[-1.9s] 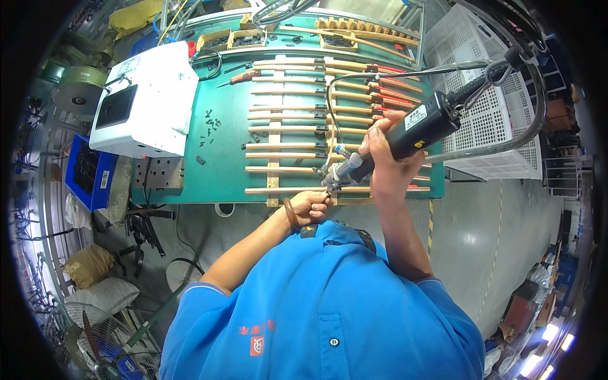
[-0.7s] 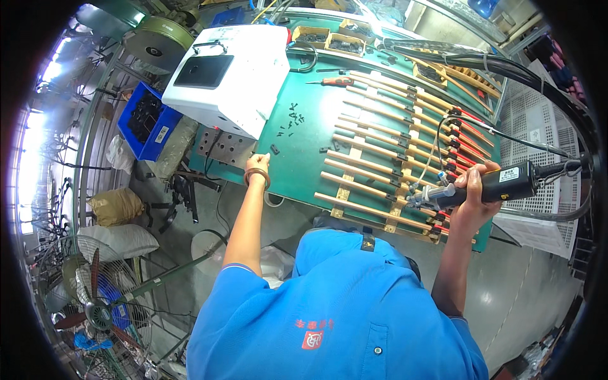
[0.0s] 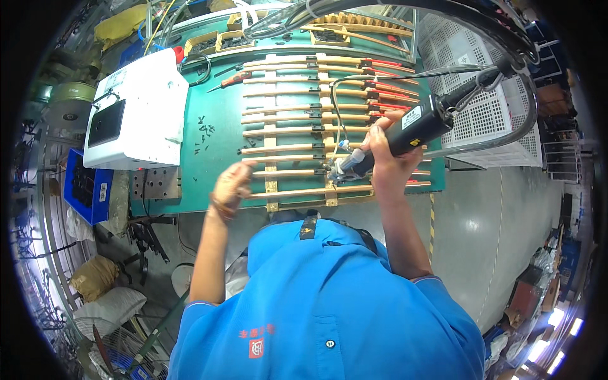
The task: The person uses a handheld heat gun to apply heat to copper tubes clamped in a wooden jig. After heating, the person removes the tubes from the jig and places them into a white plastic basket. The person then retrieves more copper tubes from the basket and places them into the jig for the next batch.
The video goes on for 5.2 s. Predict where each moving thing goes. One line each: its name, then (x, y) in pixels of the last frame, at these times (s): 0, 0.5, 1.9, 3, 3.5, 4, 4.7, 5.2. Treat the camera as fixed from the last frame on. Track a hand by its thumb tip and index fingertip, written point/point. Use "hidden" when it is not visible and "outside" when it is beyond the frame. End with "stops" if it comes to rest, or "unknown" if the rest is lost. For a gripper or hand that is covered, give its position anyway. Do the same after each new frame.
black electric screwdriver: (401, 139) (388, 144) (389, 143) (391, 148) (383, 151) (379, 151) (366, 160) (353, 163)
small black plastic clip: (247, 184) (322, 205) (319, 195) (323, 192) (321, 193) (321, 192) hidden hidden
left hand: (247, 169)/(253, 162) (318, 196)/(323, 197) (320, 196)/(316, 193) (319, 195)/(316, 187) (317, 194)/(313, 188) (317, 193)/(314, 188) (319, 194)/(314, 188) (317, 191)/(313, 181)
right hand: (373, 130)/(388, 112) (363, 141)/(377, 120) (361, 141)/(374, 121) (365, 144)/(379, 125) (355, 148)/(371, 131) (351, 149)/(366, 131) (337, 159)/(349, 144) (322, 172)/(336, 153)

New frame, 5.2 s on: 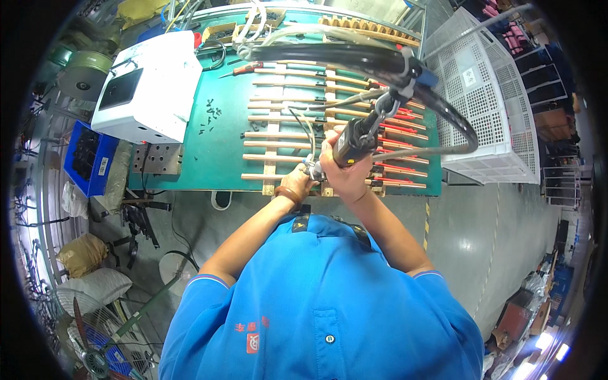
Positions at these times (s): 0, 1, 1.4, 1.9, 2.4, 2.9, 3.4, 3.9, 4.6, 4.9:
black electric screwdriver: (351, 145) (397, 111) (408, 90) (402, 78) (382, 19) outside (356, 5) (355, 7) (353, 8) (354, 16)
left hand: (314, 182)/(311, 171) (314, 182)/(311, 177) (315, 181)/(313, 168) (232, 135)/(235, 124) (218, 105)/(219, 99) (308, 71)/(308, 61) (318, 60)/(319, 52) (316, 64)/(316, 58) (316, 68)/(316, 63) (315, 69)/(315, 63)
right hand: (321, 151)/(335, 135) (374, 100)/(385, 86) (390, 75)/(403, 59) (386, 63)/(399, 48) (366, 8)/(375, 3) outside (336, 4)/(343, 1) (334, 7)/outside (337, 7)/(340, 2) (335, 12)/(344, 8)

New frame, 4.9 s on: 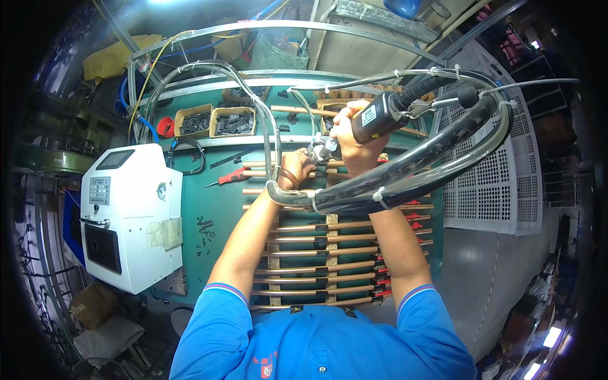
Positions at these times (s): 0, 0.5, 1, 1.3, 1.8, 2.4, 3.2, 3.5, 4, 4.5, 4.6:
black electric screwdriver: (367, 123) (370, 125) (363, 122) (356, 123) (354, 121) (349, 121) (379, 137) (375, 136) (368, 132) (349, 135) (350, 133)
left hand: (314, 167)/(313, 159) (315, 167)/(313, 160) (315, 167)/(314, 160) (303, 165)/(304, 160) (307, 167)/(305, 161) (308, 167)/(309, 162) (316, 175)/(312, 171) (315, 179)/(312, 172) (315, 180)/(312, 170) (301, 178)/(299, 174) (300, 176)/(299, 173)
right hand: (341, 119)/(352, 107) (345, 119)/(357, 108) (339, 120)/(350, 108) (331, 123)/(343, 110) (325, 122)/(338, 106) (323, 121)/(333, 108) (349, 137)/(359, 122) (349, 137)/(361, 117) (336, 137)/(343, 125) (323, 136)/(329, 128) (320, 134)/(328, 126)

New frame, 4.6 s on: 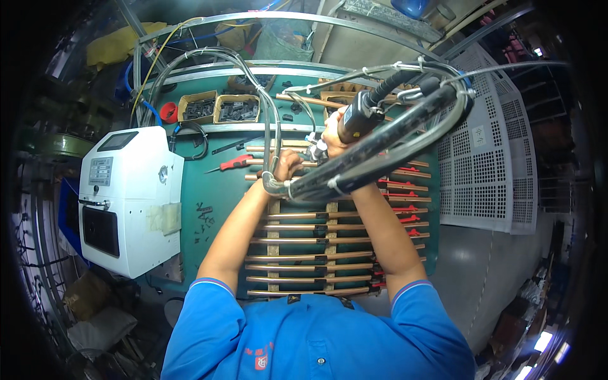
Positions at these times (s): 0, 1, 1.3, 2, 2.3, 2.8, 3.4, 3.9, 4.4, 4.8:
black electric screwdriver: (354, 123) (382, 144) (383, 147) (377, 150) (376, 151) (370, 155) (385, 145) (397, 172) (382, 168) (378, 167)
left hand: (302, 166)/(301, 162) (315, 179)/(318, 174) (316, 181)/(316, 177) (317, 182)/(320, 173) (314, 184)/(316, 173) (305, 183)/(302, 177) (298, 181)/(298, 175) (319, 197)/(316, 190) (314, 194)/(312, 183) (313, 196)/(311, 184)
right hand: (325, 123)/(333, 116) (359, 141)/(370, 130) (360, 144)/(370, 128) (359, 143)/(368, 129) (356, 145)/(365, 130) (343, 146)/(361, 135) (366, 140)/(375, 125) (370, 157)/(389, 143) (356, 161)/(367, 150) (353, 162)/(366, 149)

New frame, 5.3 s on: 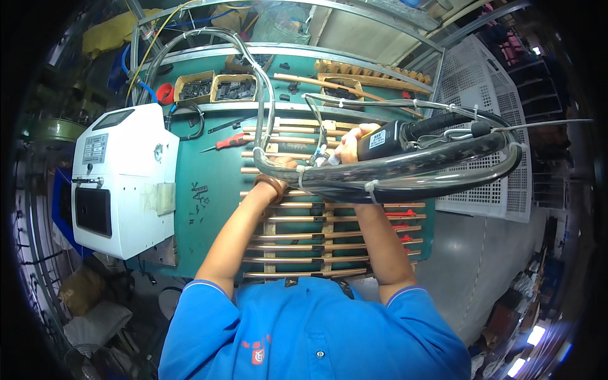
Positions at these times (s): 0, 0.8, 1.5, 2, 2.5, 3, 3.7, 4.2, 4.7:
black electric screwdriver: (371, 146) (410, 156) (378, 177) (372, 177) (368, 166) (410, 178) (377, 196) (376, 197) (373, 200)
left hand: (299, 173)/(301, 168) (311, 191)/(313, 183) (310, 194)/(307, 188) (311, 192)/(308, 187) (297, 191)/(301, 186) (306, 203)/(308, 193) (313, 207)/(308, 203) (310, 207)/(308, 204) (297, 204)/(297, 203)
right hand: (372, 158)/(358, 127) (390, 143)/(406, 126) (353, 168)/(373, 154) (363, 160)/(365, 158) (360, 171)/(360, 159) (391, 160)/(407, 149) (361, 184)/(369, 178) (357, 183)/(369, 180) (352, 201)/(363, 182)

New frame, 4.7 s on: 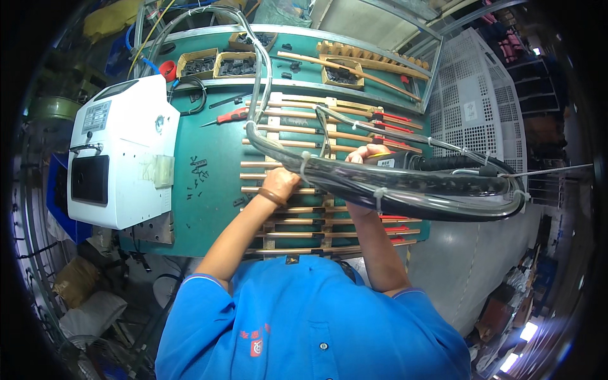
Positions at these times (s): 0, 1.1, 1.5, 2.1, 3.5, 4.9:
black electric screwdriver: (378, 164) (403, 174) (384, 177) (380, 180) (365, 175) (379, 206)
left hand: (297, 180)/(297, 179) (316, 193)/(315, 185) (314, 193)/(311, 185) (316, 193)/(310, 186) (297, 189)/(298, 184) (311, 211)/(309, 204)
right hand: (357, 165)/(368, 147) (387, 158)/(406, 145) (370, 162)/(385, 152) (365, 165)/(377, 160) (339, 167)/(355, 158) (363, 193)/(380, 182)

